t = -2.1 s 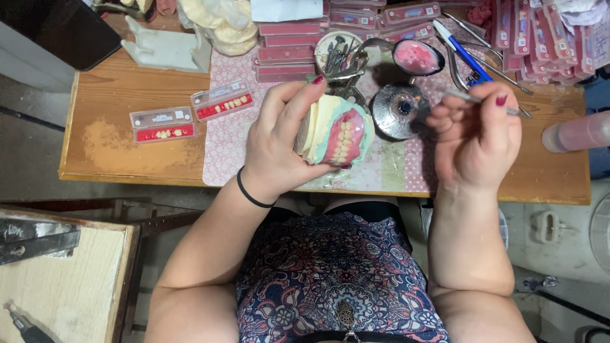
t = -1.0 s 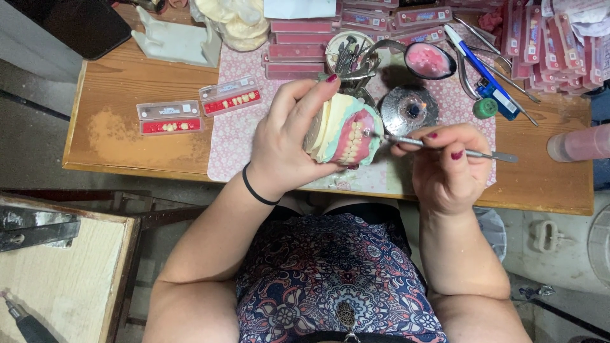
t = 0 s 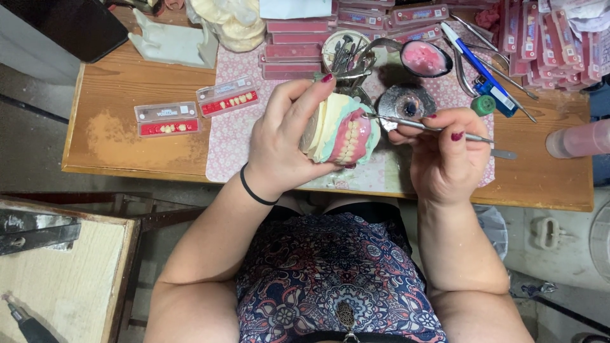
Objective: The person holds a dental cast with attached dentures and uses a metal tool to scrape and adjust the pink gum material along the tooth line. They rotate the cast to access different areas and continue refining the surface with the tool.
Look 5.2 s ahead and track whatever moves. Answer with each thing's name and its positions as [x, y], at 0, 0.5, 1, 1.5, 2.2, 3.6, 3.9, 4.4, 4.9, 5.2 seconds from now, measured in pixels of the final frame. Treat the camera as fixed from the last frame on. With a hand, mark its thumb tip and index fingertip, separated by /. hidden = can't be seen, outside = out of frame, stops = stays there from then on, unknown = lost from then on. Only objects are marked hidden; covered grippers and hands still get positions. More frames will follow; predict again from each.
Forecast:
metal wax carving tool: [432, 129] [470, 133] [473, 115] [474, 117] [478, 117] [423, 146] [424, 146] [430, 145] [432, 129] [493, 83]
left hand: [348, 156]/[327, 85] [351, 156]/[327, 83] [352, 161]/[316, 74] [351, 163]/[318, 75] [353, 147]/[329, 86] [349, 155]/[327, 86] [350, 157]/[327, 85] [349, 158]/[325, 83] stops
right hand: [451, 128]/[433, 123] [492, 126]/[467, 125] [493, 106]/[474, 109] [495, 106]/[476, 110] [497, 107]/[478, 112] [448, 142]/[429, 143] [445, 141]/[427, 142] [449, 140]/[432, 141] [458, 125]/[438, 123] [514, 76]/[494, 76]

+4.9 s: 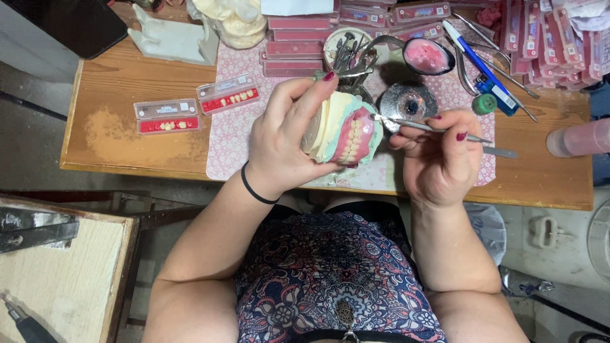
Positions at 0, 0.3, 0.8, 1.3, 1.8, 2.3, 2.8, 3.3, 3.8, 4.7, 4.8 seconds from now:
metal wax carving tool: [434, 130] [495, 83] [489, 85] [466, 134] [425, 159] [428, 157] [434, 150] [474, 117] [471, 117] [455, 160] [442, 167]
left hand: [351, 157]/[328, 83] [349, 161]/[325, 81] [355, 175]/[330, 81] [357, 175]/[339, 84] [356, 177]/[337, 85] [356, 178]/[336, 84] [358, 177]/[337, 83] [358, 171]/[338, 77] [357, 174]/[340, 79] stops
right hand: [460, 126]/[440, 123] [517, 77]/[497, 76] [517, 79]/[490, 78] [485, 126]/[468, 129] [446, 160]/[427, 155] [450, 152]/[431, 151] [455, 146]/[438, 146] [489, 107]/[474, 112] [487, 108]/[472, 113] [479, 166]/[454, 157] [457, 172]/[439, 164]

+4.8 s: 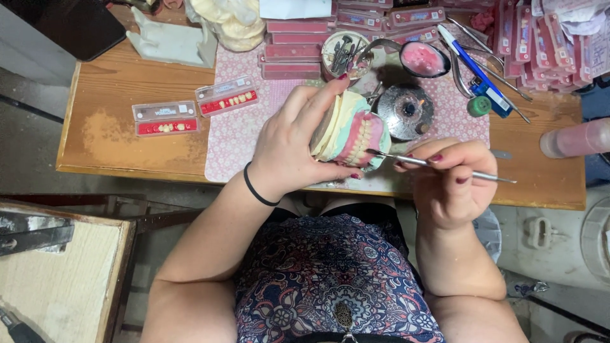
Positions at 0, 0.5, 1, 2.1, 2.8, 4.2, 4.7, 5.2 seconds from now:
metal wax carving tool: [441, 167] [446, 171] [432, 160] [434, 155] [425, 146] [436, 126] [502, 101] [401, 155]
left hand: [356, 176]/[342, 85] [355, 176]/[342, 86] [355, 177]/[341, 86] [355, 176]/[342, 85] [354, 175]/[341, 85] [355, 176]/[342, 84] [356, 176]/[342, 83] [355, 172]/[308, 85]
right hand: [456, 172]/[438, 164] [465, 181]/[444, 169] [453, 165]/[434, 156] [456, 159]/[435, 149] [447, 138]/[429, 142] [456, 121]/[438, 123] [510, 93]/[500, 91] [360, 190]/[390, 170]

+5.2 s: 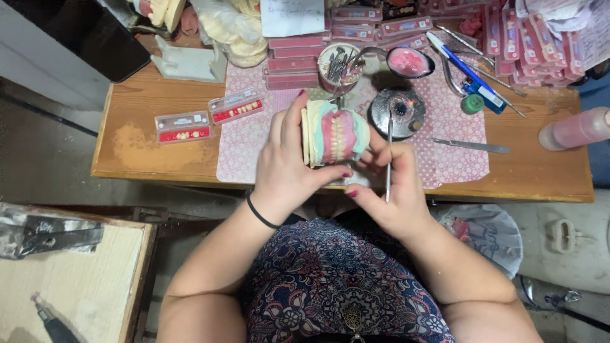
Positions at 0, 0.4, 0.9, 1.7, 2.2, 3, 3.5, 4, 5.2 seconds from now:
dental cast with pink dentures: [335, 134] [323, 130] [315, 150] [323, 142] [331, 123] [329, 116] stops
metal wax carving tool: [389, 154] [386, 116] [360, 117] [379, 123] [448, 113] [443, 105] [441, 104] [460, 88] [445, 99]
left hand: [351, 173]/[303, 96] [342, 207]/[274, 133] [322, 178]/[304, 107] [320, 171]/[298, 111] [325, 153]/[311, 106] [326, 142]/[306, 108] [328, 144]/[307, 111] [326, 149]/[305, 117] [324, 148]/[304, 114]
right hand: [352, 188]/[380, 168] [320, 172]/[369, 138] [327, 191]/[360, 135] [339, 166]/[370, 136] [464, 106]/[440, 102] [459, 99]/[437, 97] [460, 99]/[439, 96] [471, 81]/[461, 81] [463, 91]/[445, 95]

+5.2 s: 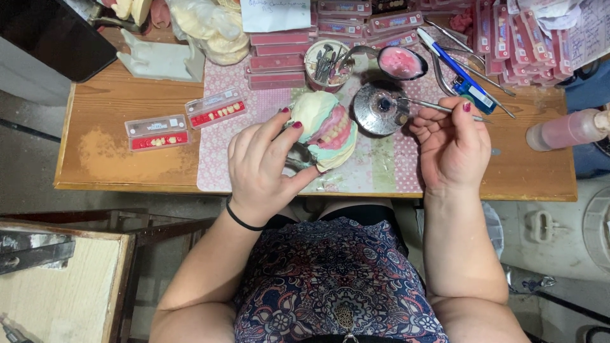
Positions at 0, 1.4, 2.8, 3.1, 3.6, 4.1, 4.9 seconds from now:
metal wax carving tool: [443, 109] [399, 134] [439, 112] [438, 112] [438, 113] [385, 151] [382, 154]
right hand: [463, 102]/[443, 104] [420, 128]/[401, 130] [459, 105]/[441, 105] [461, 105]/[441, 104] [460, 107]/[440, 106] [402, 149]/[383, 147] [394, 154]/[376, 152]

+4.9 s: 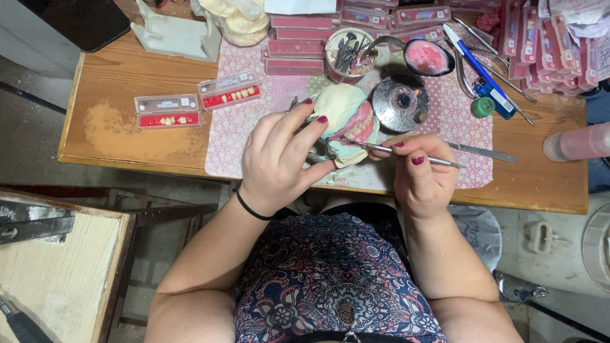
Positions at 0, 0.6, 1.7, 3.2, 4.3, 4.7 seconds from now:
metal wax carving tool: [403, 152] [405, 149] [476, 87] [402, 173] [413, 140] [403, 139]
right hand: [416, 153]/[396, 150] [423, 151]/[405, 147] [502, 85]/[478, 81] [403, 181]/[393, 166] [437, 140]/[419, 138] [428, 136]/[409, 137]

